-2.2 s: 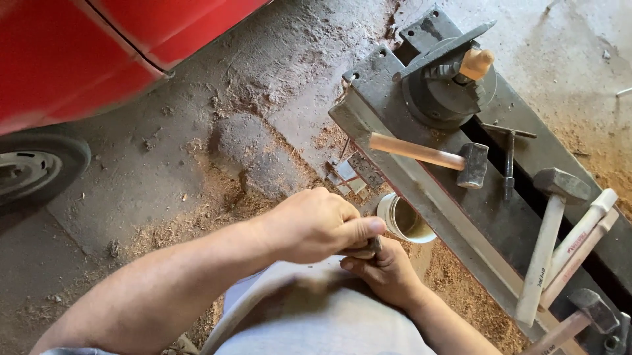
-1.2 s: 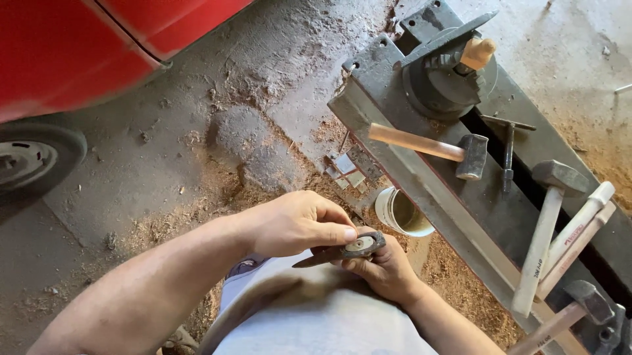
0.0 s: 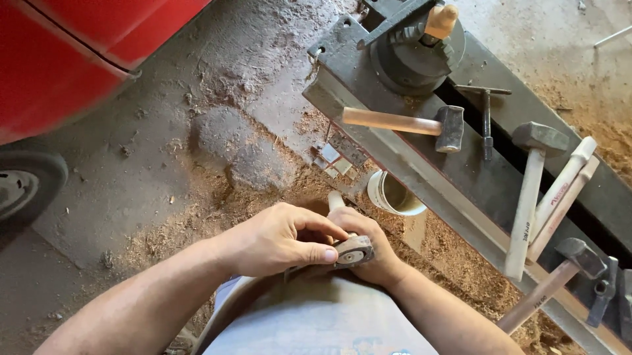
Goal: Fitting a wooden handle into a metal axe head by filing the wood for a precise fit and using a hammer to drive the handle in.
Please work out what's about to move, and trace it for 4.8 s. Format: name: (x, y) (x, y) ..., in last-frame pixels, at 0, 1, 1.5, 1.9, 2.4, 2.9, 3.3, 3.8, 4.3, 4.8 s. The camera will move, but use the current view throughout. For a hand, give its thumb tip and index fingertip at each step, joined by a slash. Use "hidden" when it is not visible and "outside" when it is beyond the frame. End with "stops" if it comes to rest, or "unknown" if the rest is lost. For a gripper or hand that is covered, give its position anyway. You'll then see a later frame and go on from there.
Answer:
hatchet with pale wooden handle: (350, 248) (334, 246) (335, 247) (336, 254) (347, 247) (348, 252) (349, 253) (342, 249) (335, 241) (340, 235)
left hand: (336, 255)/(350, 237) (318, 227)/(320, 231) (310, 240)/(321, 232) (309, 273)/(325, 247) (308, 259)/(316, 243) (306, 266)/(308, 254) (304, 261)/(303, 256) (298, 263)/(300, 255) (290, 255)/(295, 246) (297, 247)/(299, 239)
right hand: (323, 257)/(329, 242) (325, 258)/(323, 244) (325, 258)/(323, 245) (327, 257)/(324, 248) (335, 251)/(334, 245) (332, 257)/(335, 251) (333, 259)/(336, 257) (331, 258)/(332, 251) (324, 247)/(327, 241) (330, 242)/(329, 236)

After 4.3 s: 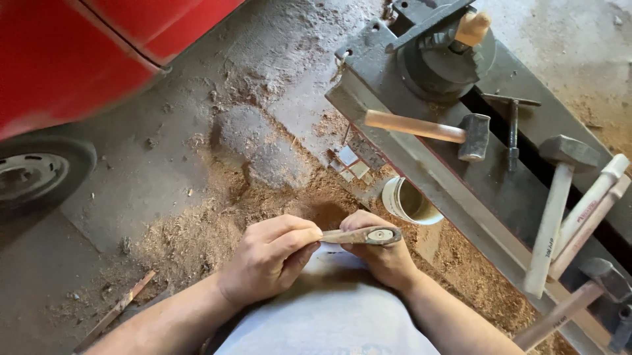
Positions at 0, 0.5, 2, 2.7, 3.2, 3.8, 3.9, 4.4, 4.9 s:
hatchet with pale wooden handle: (359, 237) (360, 233) (471, 222) (523, 231) outside outside outside outside outside
left hand: (316, 245)/(321, 236) (324, 238)/(325, 230) (395, 235)/(386, 228) (439, 242)/(430, 236) (544, 294)/(538, 290) (466, 248)/(453, 248) (461, 247)/(450, 248) (462, 293)/(452, 290) (476, 333)/(465, 328)
right hand: (346, 243)/(349, 237) (353, 237)/(352, 232) (609, 234)/(592, 217) outside outside outside outside outside outside

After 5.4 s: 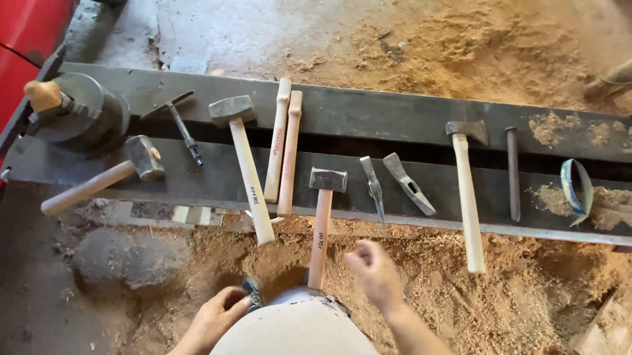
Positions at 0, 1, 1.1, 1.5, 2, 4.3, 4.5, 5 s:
large sledge hammer with pale handle: (248, 170) (225, 150) (223, 157) (220, 152) stops
small sledge hammer with reddish handle: (322, 227) (322, 218) (317, 220) (245, 178) (238, 162) (246, 160) stops
left hand: (248, 299)/(248, 293) (202, 210)/(209, 214) (193, 222)/(201, 226) (160, 273)/(165, 272) (143, 306)/(153, 304) (5, 325)/outside (142, 294)/(151, 285) (290, 225)/(284, 209)
right hand: (349, 252)/(355, 244) (286, 261)/(297, 259) (279, 264)/(291, 261) (198, 227)/(214, 222) (192, 202)/(203, 199) (275, 291)/(278, 290) (288, 301)/(296, 300) (366, 282)/(371, 275)

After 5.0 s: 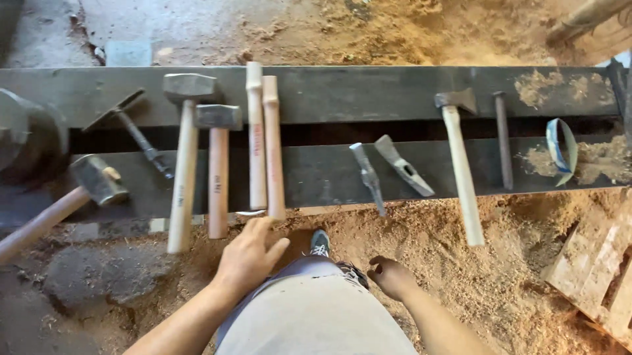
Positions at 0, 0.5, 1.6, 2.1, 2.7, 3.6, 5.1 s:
pinkish wooden handle: (274, 148) (274, 148) (318, 229) (322, 221) (321, 211) (315, 231) (312, 139)
narrow dark metal pick-hammer head: (368, 177) (368, 177) (375, 174) (374, 173) (374, 174) (370, 177) (382, 174)
left hand: (286, 241)/(276, 221) (311, 213)/(279, 191) (302, 274)/(293, 247) (300, 256)/(295, 232) (294, 244)/(292, 220) (298, 284)/(289, 254) (329, 193)/(306, 167)
right hand: (367, 274)/(370, 265) (402, 247)/(399, 241) (393, 196)/(388, 185) (388, 203)/(385, 185) (386, 204)/(384, 184) (383, 202)/(383, 183) (390, 207)/(395, 185)

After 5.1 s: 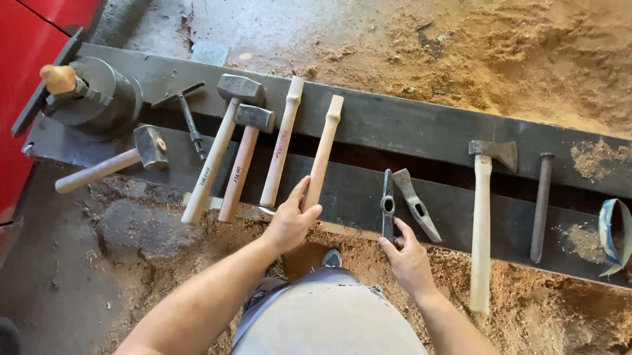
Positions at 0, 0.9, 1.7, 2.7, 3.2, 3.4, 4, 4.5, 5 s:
pale wooden handle with red lettering: (282, 142) (324, 179) (317, 249) (312, 245) stops
narrow dark metal pick-hammer head: (387, 205) (384, 207) (376, 204) (373, 200) (375, 200) stops
left hand: (318, 207)/(307, 179) (291, 241)/(293, 201) (278, 290)/(285, 261) (277, 289)/(284, 258) (276, 287)/(284, 255) (276, 287)/(284, 255) (277, 286)/(283, 256) (275, 288)/(281, 257) (273, 290)/(278, 258)
right hand: (381, 239)/(394, 219) (385, 243)/(388, 218) (381, 221)/(380, 201) (377, 215)/(377, 203) (381, 217)/(377, 213) (380, 217)/(377, 210) (381, 216)/(380, 202) (379, 217)/(380, 204) (381, 216)/(380, 196)

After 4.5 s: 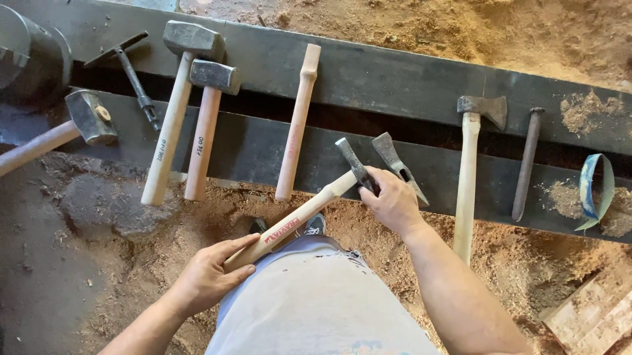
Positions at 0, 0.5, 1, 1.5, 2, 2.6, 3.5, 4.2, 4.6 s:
pale wooden handle with red lettering: (291, 221) (290, 222) (289, 214) (277, 238) (298, 244) (291, 245) (254, 259) (287, 239) (287, 233)
narrow dark metal pick-hammer head: (357, 169) (358, 173) (361, 173) (354, 194) (333, 218) (319, 225) (299, 246) (306, 224) (306, 219)
left hand: (254, 269)/(258, 235) (251, 271)/(254, 236) (245, 281)/(243, 234) (287, 252)/(285, 228) (303, 261)/(311, 212) (295, 263)/(309, 214) (289, 263)/(299, 250) (297, 244)/(298, 236) (297, 241)/(300, 225)
right hand: (363, 186)/(363, 171) (365, 185)/(363, 163) (355, 190)/(367, 163) (361, 213)/(340, 201) (348, 232)/(326, 231) (327, 252)/(312, 225) (311, 270)/(298, 242) (316, 239)/(303, 241) (316, 234)/(301, 236)

